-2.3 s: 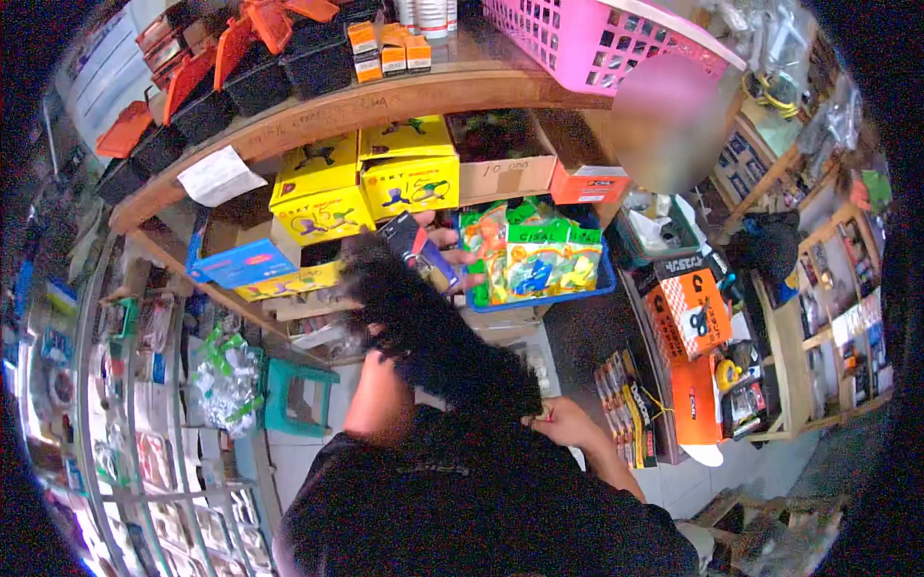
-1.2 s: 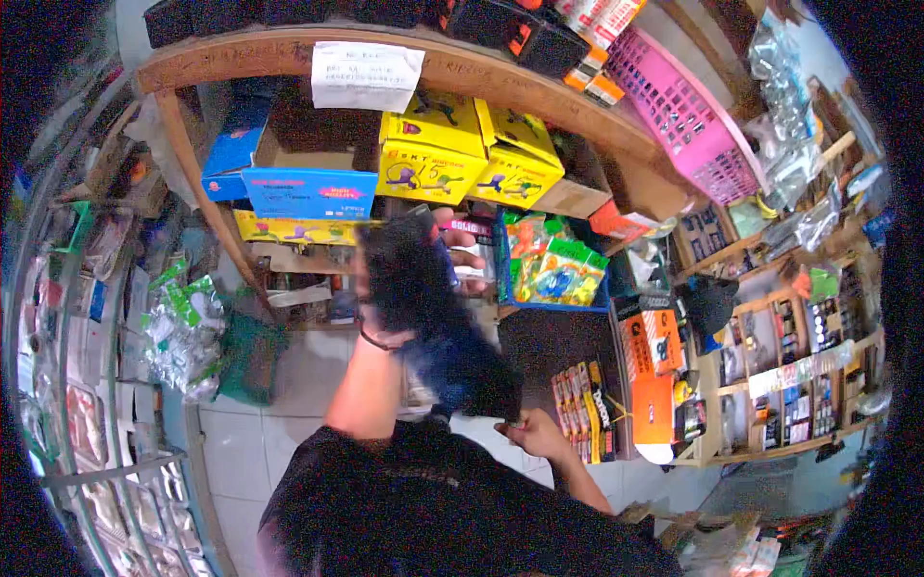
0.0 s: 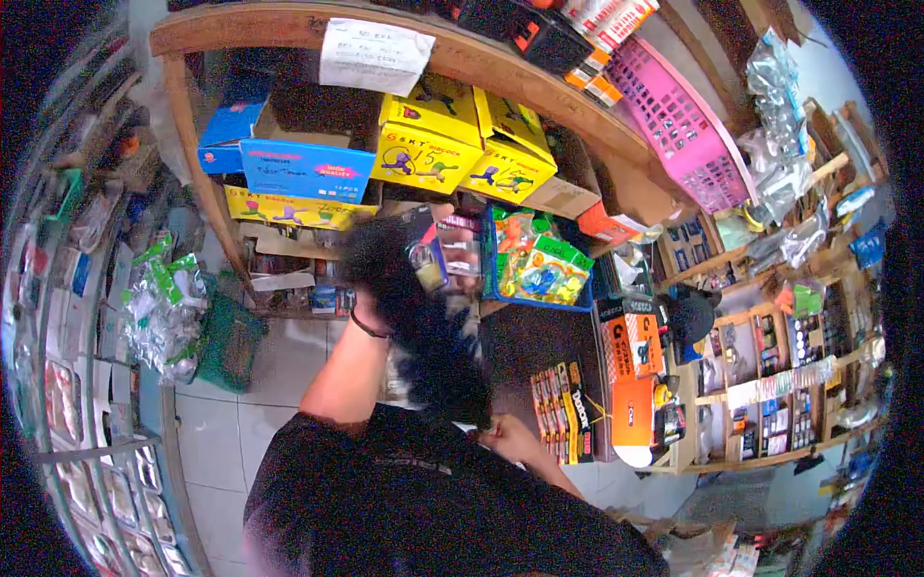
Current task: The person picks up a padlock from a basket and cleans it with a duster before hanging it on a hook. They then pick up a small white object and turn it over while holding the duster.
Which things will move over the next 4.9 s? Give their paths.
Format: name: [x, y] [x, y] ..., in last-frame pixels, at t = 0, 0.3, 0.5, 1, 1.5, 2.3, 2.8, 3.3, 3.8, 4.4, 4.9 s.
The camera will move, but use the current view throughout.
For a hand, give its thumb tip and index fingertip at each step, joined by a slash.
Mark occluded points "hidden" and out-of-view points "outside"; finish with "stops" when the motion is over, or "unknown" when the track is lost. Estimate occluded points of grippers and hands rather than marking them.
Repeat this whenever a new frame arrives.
black feather duster: [423, 320] [389, 332] [548, 268] [454, 291] [443, 292] [397, 309] [422, 292] [425, 291] [440, 289] [398, 313] [402, 295]
padlock in white-backed card pack: [422, 252] [401, 255] [402, 247] [398, 270] [377, 258] [370, 239] [335, 232] [349, 260] [355, 260] [341, 271] [329, 280]
left hand: [376, 213]/[448, 213] [364, 217]/[433, 215] [369, 222]/[406, 219] [375, 232]/[423, 215] [335, 225]/[396, 202] [294, 217]/[372, 194] [305, 221]/[381, 201] [316, 227]/[379, 205] [314, 224]/[374, 207] [299, 243]/[365, 221] [279, 241]/[348, 210]
right hand: [480, 426]/[493, 433] [483, 433]/[489, 434] [501, 423]/[513, 433] [483, 437]/[498, 442] [458, 422]/[477, 434] [447, 417]/[461, 421] [450, 412]/[468, 423] [447, 423]/[458, 427] [451, 425]/[456, 427] [451, 429]/[463, 436] [453, 417]/[465, 430]

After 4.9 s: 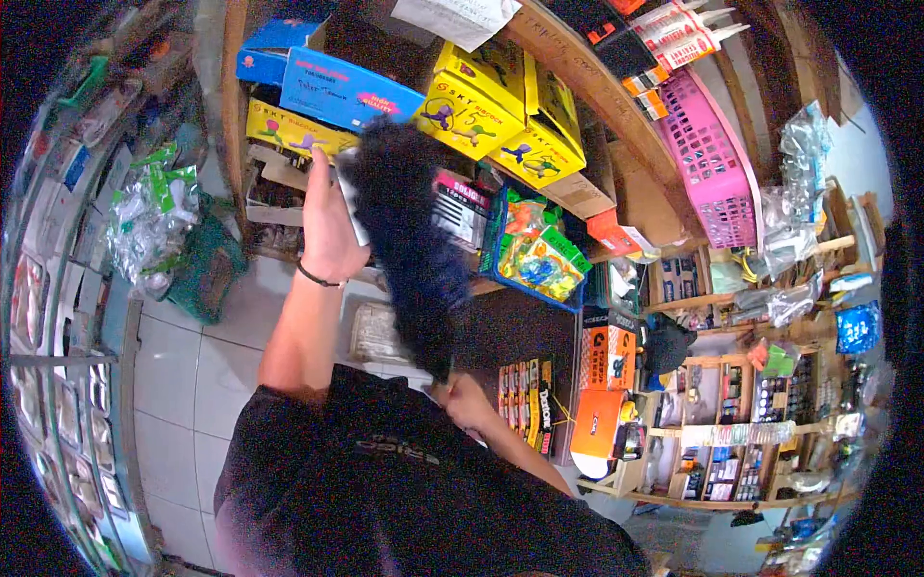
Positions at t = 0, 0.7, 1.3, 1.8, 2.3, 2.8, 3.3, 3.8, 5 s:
black feather duster: [407, 248] [395, 243] [436, 223] [418, 242] [392, 255] [366, 256] [376, 262] [383, 267] [429, 245]
padlock in white-backed card pack: [354, 202] [354, 183] [354, 167] [356, 167] [390, 164] [373, 168] [388, 174] [384, 175] [378, 167]
left hand: [314, 147]/[392, 137] [311, 131]/[392, 122] [305, 125]/[395, 117] [328, 134]/[404, 130] [320, 132]/[405, 131] [309, 137]/[392, 124] [336, 133]/[412, 134] [332, 133]/[406, 135] [350, 129]/[419, 128]
right hand: [432, 384]/[441, 400] [433, 375]/[442, 387] [438, 367]/[451, 381] [436, 374]/[450, 386] [441, 373]/[454, 383] [444, 386]/[454, 390] [446, 386]/[454, 393] [442, 389]/[456, 396] [437, 366]/[449, 376]

